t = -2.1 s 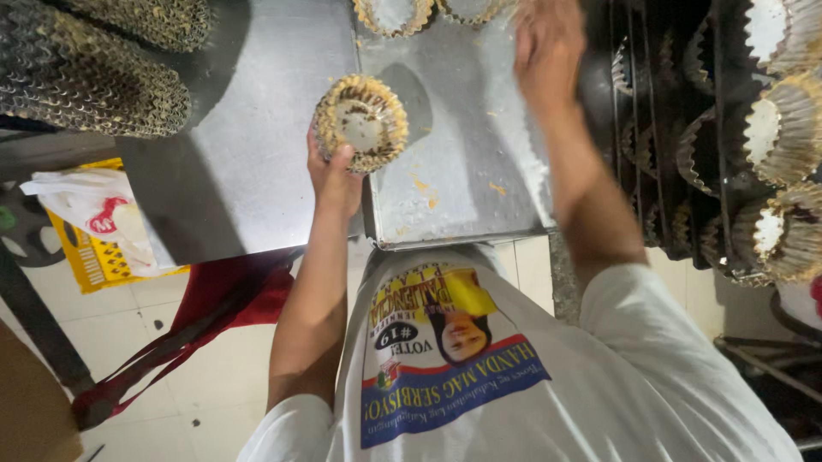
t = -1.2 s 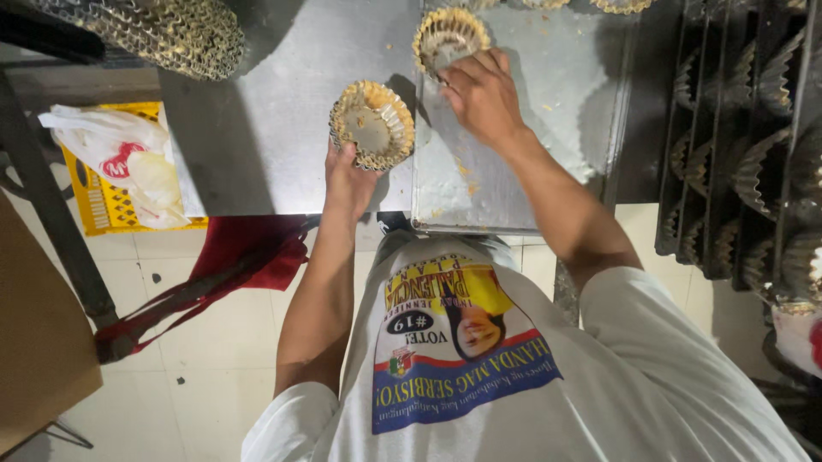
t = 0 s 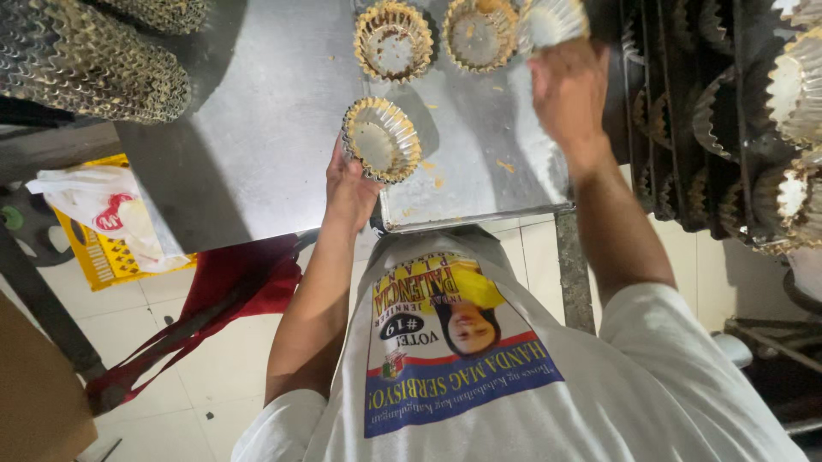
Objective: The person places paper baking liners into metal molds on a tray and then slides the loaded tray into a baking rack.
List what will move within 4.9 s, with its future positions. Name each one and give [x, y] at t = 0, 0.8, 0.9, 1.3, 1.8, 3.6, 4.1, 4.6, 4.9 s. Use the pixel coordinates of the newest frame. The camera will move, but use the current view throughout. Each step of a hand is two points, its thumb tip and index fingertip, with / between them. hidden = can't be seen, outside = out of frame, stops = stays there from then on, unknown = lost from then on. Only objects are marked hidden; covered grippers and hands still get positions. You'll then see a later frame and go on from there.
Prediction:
stack of crusty fluted molds: [381, 140] [366, 149] [362, 153] [370, 146] [398, 150] hidden hidden hidden hidden
stack of silver fluted molds: hidden hidden hidden hidden hidden hidden [118, 69] [54, 120] [266, 198]
pale fluted mold: [554, 22] [558, 29] [560, 28] [477, 39] stops
silver fluted mold: hidden hidden hidden hidden hidden [568, 111] [563, 117] [558, 124] [556, 128]
left hand: [351, 165]/[354, 124] [338, 173]/[342, 137] [334, 175]/[341, 139] [354, 171]/[338, 127] [389, 180]/[376, 127] [333, 148]/[323, 133] [134, 62]/[43, 70] [116, 176]/[64, 127] [254, 233]/[279, 182]
right hand: [532, 64]/[531, 70] [540, 64]/[537, 64] [543, 69]/[538, 69] [430, 115]/[432, 110] [404, 199]/[402, 181] [510, 147]/[520, 126] unknown

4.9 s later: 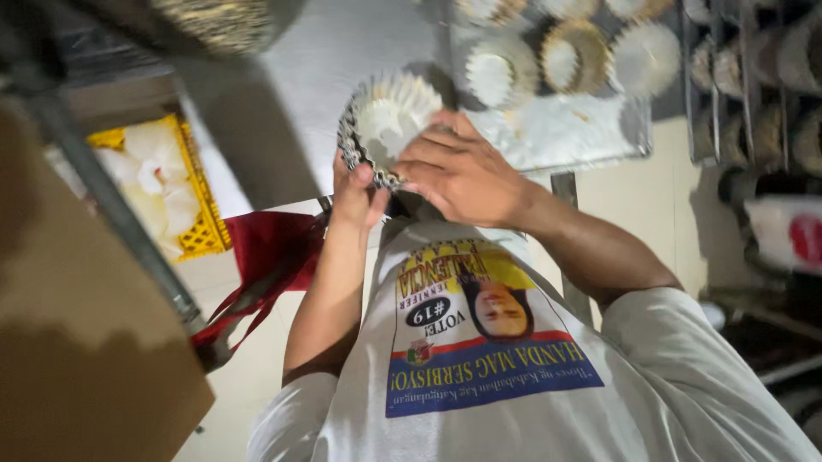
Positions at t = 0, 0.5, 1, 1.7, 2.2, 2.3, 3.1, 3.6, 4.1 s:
stack of silver fluted molds: [389, 126] [482, 168] [550, 214] [444, 207] [497, 210] [505, 206] [362, 157] [376, 158] [376, 158]
metal baking tray: [550, 45] [550, 45] [550, 45] [550, 45] [550, 45] [550, 45] [550, 45] [535, 76] [527, 41]
fluted mold with dark stains: [489, 5] hidden hidden hidden hidden hidden hidden hidden [445, 15]
silver fluted mold: [500, 72] [500, 72] [500, 72] [500, 72] [500, 72] [500, 72] [500, 72] [474, 73] [471, 97]
golden crusted fluted mold: [574, 56] [574, 56] [574, 56] [574, 56] [574, 56] [574, 56] [574, 56] [563, 72] [562, 80]
silver fluted mold: [643, 59] [643, 59] [643, 59] [643, 59] [643, 59] [643, 59] [643, 59] [635, 77] [640, 70]
silver fluted mold: hidden [598, 133] [595, 140] [595, 140] [595, 140] [595, 140] [595, 140] [554, 131] [546, 148]
silver fluted mold: hidden hidden hidden [519, 150] [519, 151] [519, 151] [519, 151] [492, 143] [487, 170]
silver fluted mold: hidden hidden hidden hidden hidden hidden [639, 131] [608, 125] [620, 133]
left hand: [364, 170]/[371, 124] [431, 193]/[427, 153] [476, 237]/[444, 194] [410, 226]/[392, 183] [449, 228]/[413, 160] [452, 226]/[415, 159] [323, 190]/[312, 185] [431, 171]/[423, 163] [453, 208]/[440, 170]
right hand: [411, 185]/[402, 170] [557, 184]/[560, 163] [518, 255]/[512, 237] [500, 193]/[504, 183] [472, 236]/[470, 229] [481, 232]/[479, 227] [619, 169]/[628, 163] [642, 151]/[643, 140] [628, 160]/[625, 154]

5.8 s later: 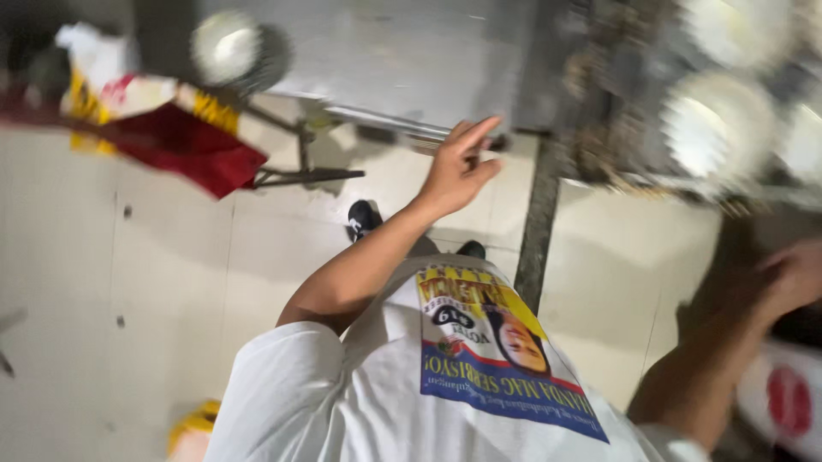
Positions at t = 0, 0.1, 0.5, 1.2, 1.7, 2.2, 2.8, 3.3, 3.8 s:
stack of silver fluted molds: [227, 46] [227, 46] [231, 45] outside outside outside outside outside [318, 2]
left hand: [496, 166]/[499, 120] [393, 163]/[382, 126] [262, 137]/[262, 123] [236, 16]/outside outside outside outside [306, 8]/outside [289, 9]/[309, 1]
right hand: [797, 227]/[799, 223] [615, 224]/[620, 216] [275, 105]/[253, 72] [263, 45]/[263, 39] outside outside outside outside outside

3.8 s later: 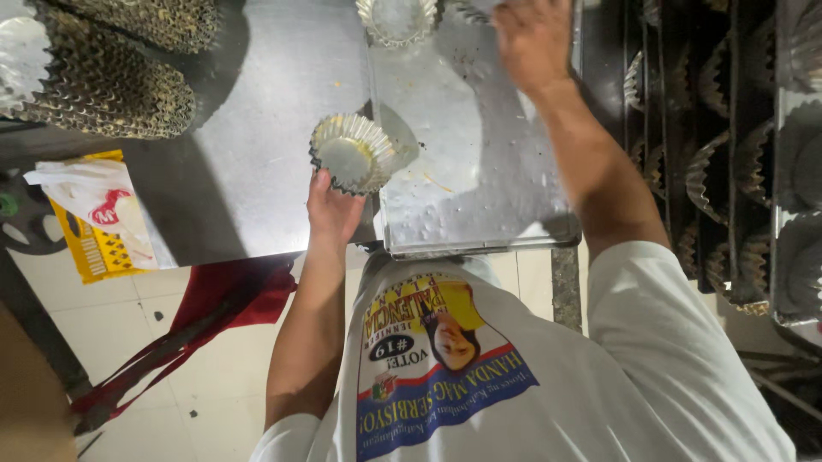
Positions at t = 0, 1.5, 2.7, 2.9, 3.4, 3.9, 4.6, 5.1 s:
stack of silver fluted molds: [351, 154] [335, 160] [353, 168] [369, 168] hidden hidden hidden hidden
stack of golden-edged fluted molds: hidden hidden hidden hidden hidden [51, 41] [148, 130] [349, 207]
silver fluted mold: hidden hidden hidden hidden [560, 62] [543, 87] stops
left hand: [324, 172]/[333, 145] [317, 184]/[315, 153] [313, 179]/[345, 151] [322, 171]/[364, 151] [325, 174]/[356, 148] [177, 102]/[64, 95] [185, 196]/[169, 136] [337, 220]/[334, 175]
right hand: [511, 22]/[505, 17] [472, 27]/[469, 20] [476, 130]/[476, 127] [449, 140]/[456, 121] [546, 102]/[557, 88] [116, 117]/[62, 75] [180, 208]/[159, 174] [357, 254]/[359, 245]

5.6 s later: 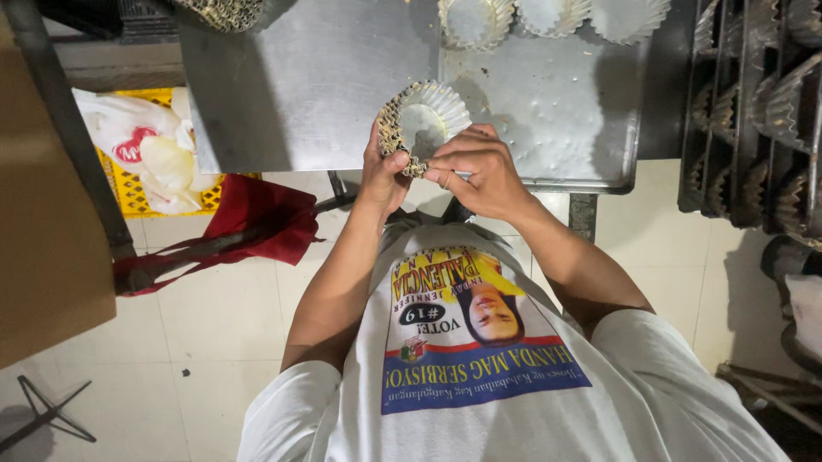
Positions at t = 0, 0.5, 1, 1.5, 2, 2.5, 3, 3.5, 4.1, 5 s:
stack of golden-edged fluted molds: [423, 126] [404, 130] [400, 133] [424, 134] [430, 155] [464, 164] [440, 175] [432, 180] hidden hidden
metal baking tray: [542, 71] [542, 71] [542, 71] [542, 71] [542, 71] [542, 71] [542, 71] [542, 71] [539, 98] [537, 55]
pale fluted mold: [475, 17] [475, 17] [475, 17] [475, 17] [475, 17] hidden hidden hidden hidden [459, 22]
silver fluted mold: [554, 10] [554, 10] [554, 10] [554, 10] hidden hidden hidden hidden hidden [533, 6]
silver fluted mold: hidden [456, 101] [471, 88] [471, 88] [471, 88] [471, 88] [471, 88] [471, 88] [471, 86] [464, 103]
silver fluted mold: hidden hidden hidden hidden [628, 83] [618, 103] [618, 103] [618, 103] [617, 110] [620, 100]
golden crusted fluted mold: hidden hidden hidden hidden hidden hidden [539, 146] [529, 149] [517, 153] [522, 157]
golden crusted fluted mold: hidden hidden hidden hidden hidden hidden hidden [541, 156] [610, 165] [615, 171]
golden crusted fluted mold: hidden hidden hidden hidden hidden hidden hidden hidden [470, 159] [473, 181]
left hand: [404, 154]/[398, 103] [390, 154]/[384, 112] [383, 160]/[372, 114] [409, 165]/[386, 110] [397, 180]/[404, 132] [445, 193]/[427, 137] [412, 187]/[420, 146] [413, 184]/[418, 158] [401, 161]/[409, 164] [431, 198]/[432, 173]
right hand: [429, 177]/[430, 167] [470, 134]/[470, 138] [420, 186]/[422, 175] [470, 157]/[479, 131] [611, 117]/[612, 111] [472, 215]/[474, 204] [524, 186]/[529, 179] [551, 198]/[550, 193] [632, 199]/[641, 187] [631, 191]/[635, 181]

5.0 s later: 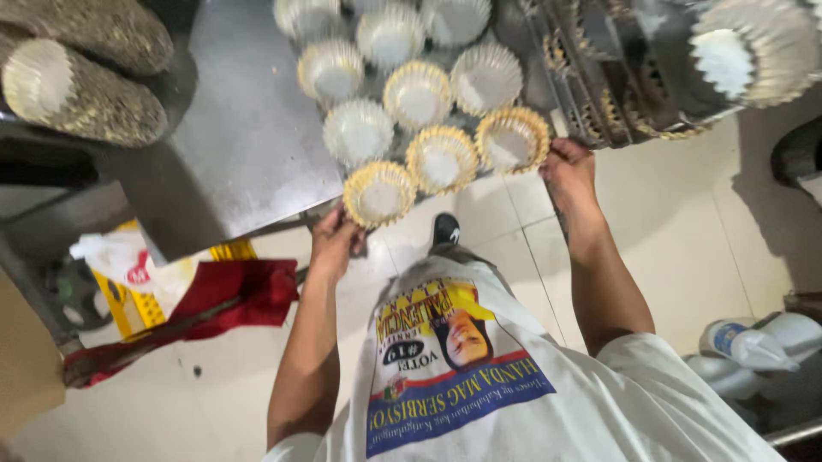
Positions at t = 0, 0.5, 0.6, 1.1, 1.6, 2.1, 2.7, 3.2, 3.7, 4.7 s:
metal baking tray: [405, 71] [391, 91] [407, 88] [501, 52] outside [628, 43] [593, 72] [593, 72] hidden hidden
metal baking tray: hidden hidden hidden [352, 103] [352, 103] [352, 103] [352, 103] [352, 103] [352, 103] [385, 75]
silver fluted mold: [308, 13] [283, 49] [311, 59] hidden hidden hidden hidden hidden hidden hidden
pale fluted mold: [330, 71] [310, 99] [331, 93] [387, 32] hidden hidden hidden hidden hidden hidden
silver fluted mold: [389, 35] [373, 56] [389, 53] hidden hidden hidden hidden hidden hidden hidden
silver fluted mold: [455, 15] [428, 53] [441, 65] hidden hidden hidden hidden hidden hidden hidden
silver fluted mold: [358, 132] [342, 158] [356, 147] [417, 77] outside [521, 30] hidden hidden hidden hidden
yellow-rimmed fluted mold: [417, 95] [399, 122] [414, 115] [503, 48] hidden hidden hidden hidden hidden hidden
silver fluted mold: [485, 80] [475, 100] [485, 92] hidden hidden hidden hidden hidden hidden hidden
golden crusted fluted mold: [442, 159] [436, 178] [448, 166] [524, 90] [630, 1] [612, 40] [605, 63] hidden hidden hidden
golden crusted fluted mold: [512, 140] [502, 165] [510, 155] [636, 92] outside [770, 31] hidden hidden hidden hidden
golden crusted fluted mold: [379, 194] [358, 230] [373, 215] [459, 172] [591, 73] [583, 85] [556, 89] [556, 89] hidden hidden
left hand: [357, 222]/[354, 200] [344, 245]/[344, 230] [357, 234]/[354, 213] [425, 196]/[425, 176] [546, 123]/[553, 113] [527, 122]/[528, 103] [418, 237]/[409, 221] [409, 282]/[397, 268] [355, 347]/[347, 336] [300, 263]/[292, 252]
right hand: [543, 153]/[542, 143] [539, 179]/[530, 162] [550, 167]/[539, 154] [680, 94]/[662, 92] outside [806, 19]/[797, 23] [606, 156]/[621, 122] [655, 125]/[682, 101] [657, 118]/[664, 103] [449, 43]/[454, 45]

